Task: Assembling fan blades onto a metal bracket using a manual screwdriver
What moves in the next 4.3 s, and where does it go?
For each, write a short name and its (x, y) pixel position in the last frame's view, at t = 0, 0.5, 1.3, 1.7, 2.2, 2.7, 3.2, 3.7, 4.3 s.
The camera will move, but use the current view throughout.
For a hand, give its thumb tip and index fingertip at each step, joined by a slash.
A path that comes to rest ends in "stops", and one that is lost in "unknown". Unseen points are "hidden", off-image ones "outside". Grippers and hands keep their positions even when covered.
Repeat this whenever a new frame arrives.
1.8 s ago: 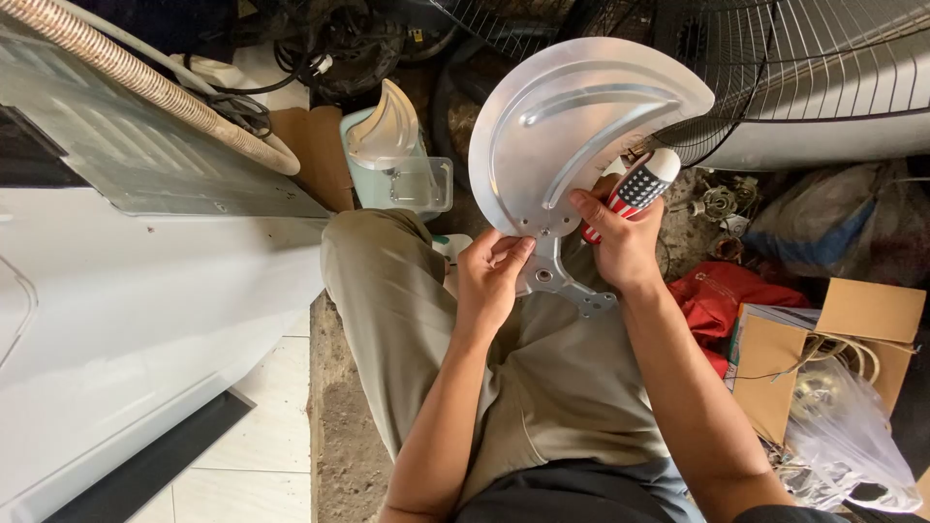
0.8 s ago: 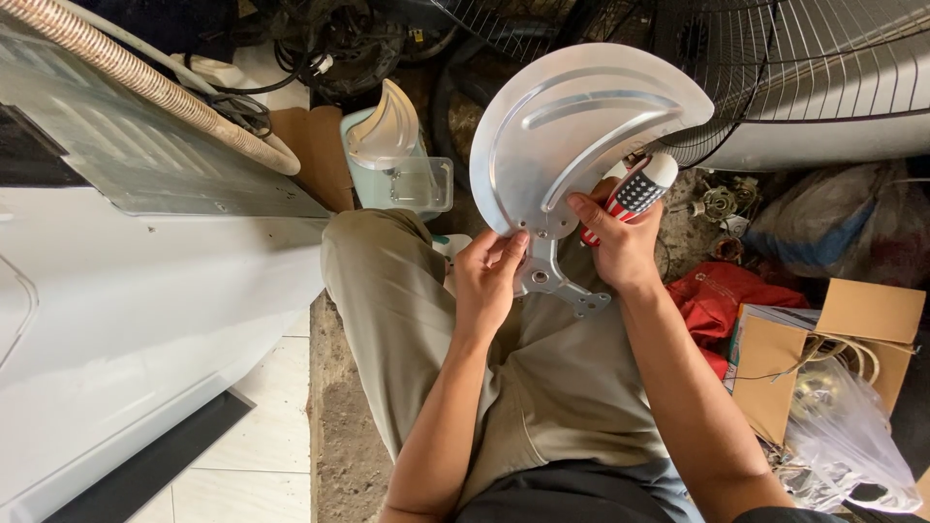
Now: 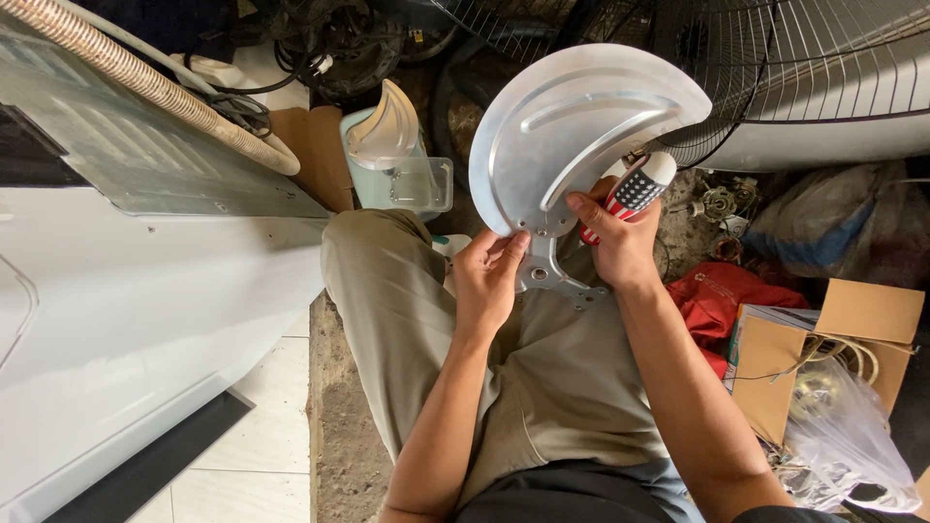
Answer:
silver fan blade on metal bracket: (558, 153) (540, 147) (528, 144) (532, 146) (533, 146) (533, 147) (495, 143) (476, 140) (502, 142)
screwdriver with American flag handle: (613, 211) (622, 212) (585, 319) (578, 318) (568, 323) (572, 320) (571, 302) (566, 269) (565, 270)
left hand: (526, 238)/(523, 226) (513, 232)/(512, 220) (501, 230)/(491, 210) (503, 233)/(495, 216) (503, 233)/(498, 218) (504, 234)/(498, 219) (476, 233)/(477, 225) (455, 221)/(455, 221) (454, 227)/(456, 226)
right hand: (557, 196)/(582, 200) (588, 184)/(605, 189) (565, 292)/(574, 296) (556, 293)/(563, 294) (546, 301)/(552, 301) (548, 298)/(554, 297) (553, 279)/(557, 281) (543, 267)/(580, 264) (577, 249)/(578, 285)

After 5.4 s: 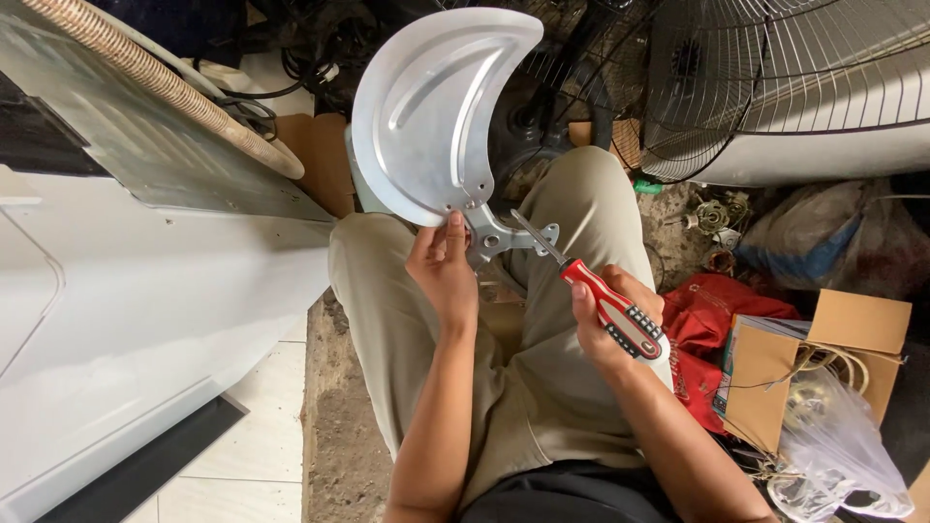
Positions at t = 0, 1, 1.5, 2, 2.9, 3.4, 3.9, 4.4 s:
silver fan blade on metal bracket: (433, 131) (548, 148) (482, 137) (523, 145) (540, 150) (542, 152) (541, 152) (549, 154)
screwdriver with American flag handle: (594, 291) (603, 233) (521, 230) (535, 235) (493, 247) stops
left hand: (454, 217)/(446, 209) (525, 243)/(531, 230) (483, 231)/(476, 215) (501, 230)/(487, 210) (506, 230)/(490, 210) (508, 233)/(492, 218) (510, 232)/(496, 218) (512, 229)/(501, 217)
right hand: (580, 281)/(598, 312) (580, 226)/(589, 246) (602, 276)/(588, 257) (569, 219)/(568, 223) (533, 217)/(539, 215) (542, 215)/(547, 214) stops

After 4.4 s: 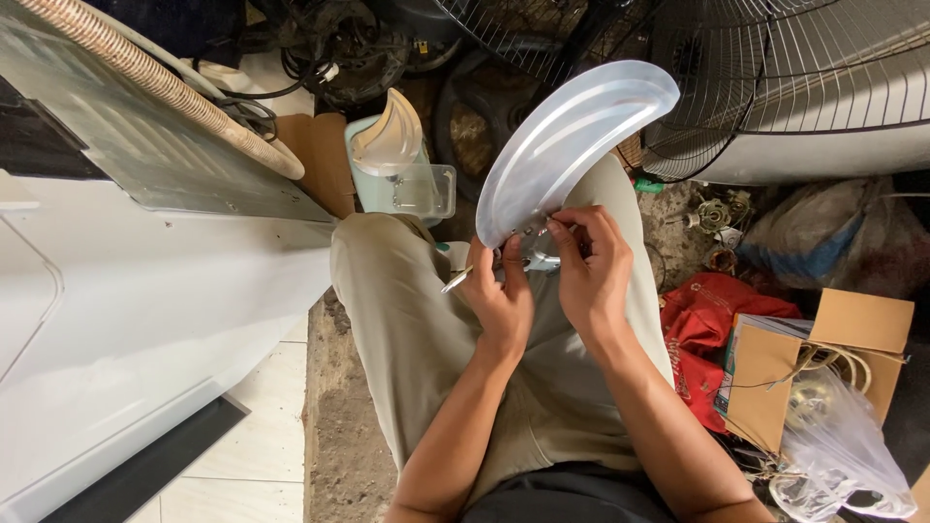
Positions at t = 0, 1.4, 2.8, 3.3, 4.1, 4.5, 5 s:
silver fan blade on metal bracket: (551, 157) (550, 158) (537, 155) (538, 156) (505, 145) (506, 145) (535, 149)
screwdriver with American flag handle: (497, 254) (497, 255) (491, 253) (493, 254) (527, 229) (529, 231) (522, 252)
left hand: (514, 232)/(503, 220) (515, 234)/(503, 222) (507, 237)/(494, 223) (510, 235)/(495, 219) (494, 225)/(474, 204) (497, 222)/(480, 198) (504, 229)/(509, 215)
right hand: (551, 216)/(553, 217) (550, 222)/(553, 215) (540, 222)/(551, 220) (544, 221)/(550, 221) (596, 217)/(593, 220) (585, 236)/(579, 228) (532, 238)/(529, 222)

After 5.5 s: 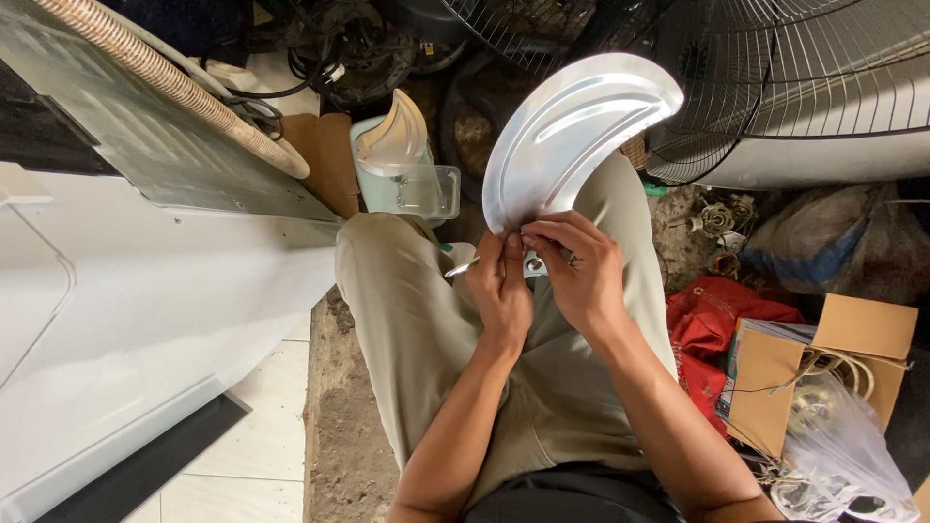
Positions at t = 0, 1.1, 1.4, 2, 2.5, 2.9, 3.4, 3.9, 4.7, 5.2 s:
silver fan blade on metal bracket: (555, 150) (559, 150) (558, 150) (562, 150) (552, 148) (524, 144) (503, 142) (482, 139) (470, 158) (477, 163)
screwdriver with American flag handle: (501, 254) (504, 255) (504, 255) (506, 254) (505, 251) (512, 240) (521, 240) (701, 189) (625, 316) (607, 317)
left hand: (510, 237)/(520, 227) (513, 239)/(520, 230) (512, 238)/(519, 237) (514, 239)/(524, 242) (512, 241)/(520, 239) (501, 236)/(513, 229) (489, 232)/(492, 216) (486, 222)/(497, 210) (515, 234)/(492, 216) (524, 236)/(495, 219)
right hand: (530, 230)/(524, 226) (535, 229)/(535, 222) (535, 227)/(534, 222) (532, 229)/(534, 223) (529, 229)/(531, 226) (510, 246)/(520, 221) (573, 253)/(543, 217) (732, 200)/(739, 178) (606, 331)/(625, 311) (589, 330)/(607, 314)

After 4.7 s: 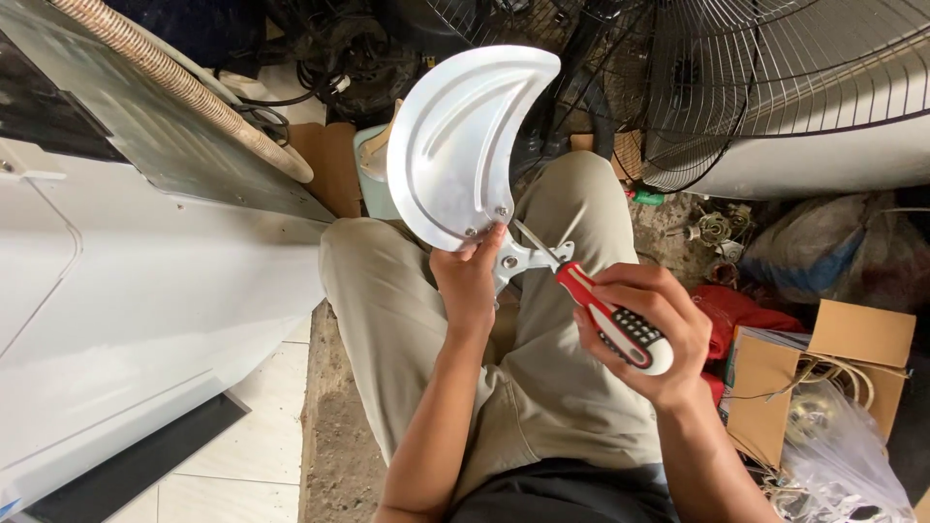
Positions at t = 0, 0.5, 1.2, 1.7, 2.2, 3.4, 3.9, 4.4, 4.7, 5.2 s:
silver fan blade on metal bracket: (458, 157) (463, 161) (470, 170) (454, 169) (459, 168) (452, 160) (455, 160) (466, 159) (482, 161) (475, 162)
screwdriver with American flag handle: (593, 298) (575, 298) (583, 272) (561, 260) (553, 256) (535, 258) (532, 267) stops
left hand: (500, 229)/(479, 213) (508, 230)/(481, 215) (504, 226)/(480, 219) (476, 218)/(453, 215) (466, 216)/(448, 217) (463, 202)/(447, 199) (470, 201)/(455, 196) (469, 200)/(451, 193) (469, 202)/(458, 202) (472, 198)/(461, 201)
right hand: (576, 313)/(591, 292) (559, 311)/(575, 294) (640, 297)/(624, 270) (598, 274)/(603, 257) (595, 273)/(597, 294) (551, 277)/(550, 258) (538, 284)/(541, 268) (553, 272)/(538, 268) (555, 265)/(547, 261) (532, 271)/(537, 267)

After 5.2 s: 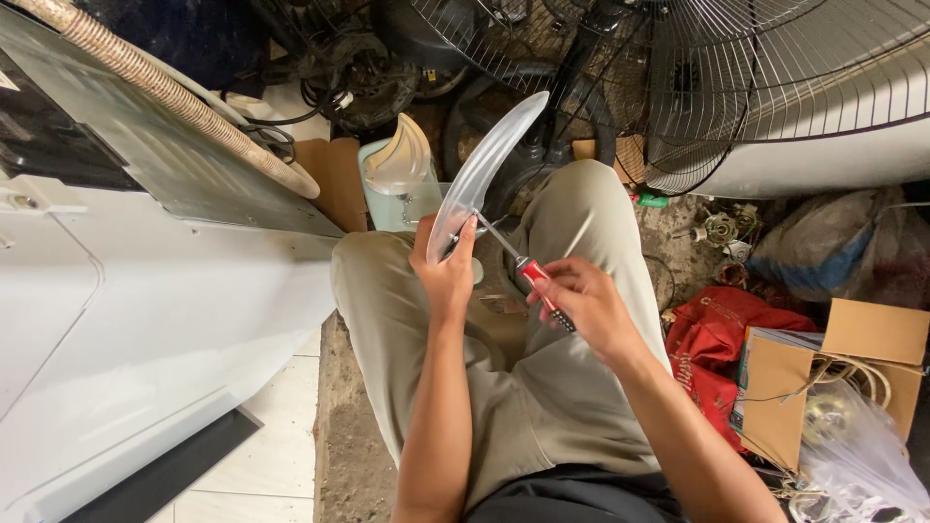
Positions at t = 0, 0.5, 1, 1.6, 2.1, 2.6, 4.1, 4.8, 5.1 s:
silver fan blade on metal bracket: (475, 176) (440, 165) (425, 159) (407, 151) (407, 157) (313, 165) (374, 226) (451, 240) (484, 219)
screwdriver with American flag handle: (533, 275) (527, 248) (533, 246) (545, 273) (554, 267) (612, 250) (431, 308) (436, 314) (463, 299)
left hand: (473, 211)/(462, 215) (461, 202)/(443, 207) (463, 201)/(441, 198) (470, 213)/(460, 216) (440, 223)/(419, 206) (361, 216)/(358, 215) (380, 280)/(386, 280) (436, 272)/(427, 289) (456, 261)/(454, 277)
right hand: (536, 281)/(541, 276) (530, 261)/(531, 244) (535, 259)/(537, 237) (550, 255)/(537, 285) (551, 291)/(550, 265) (607, 264)/(605, 239) (483, 302)/(466, 301) (499, 226)/(497, 235) (514, 242)/(516, 236)

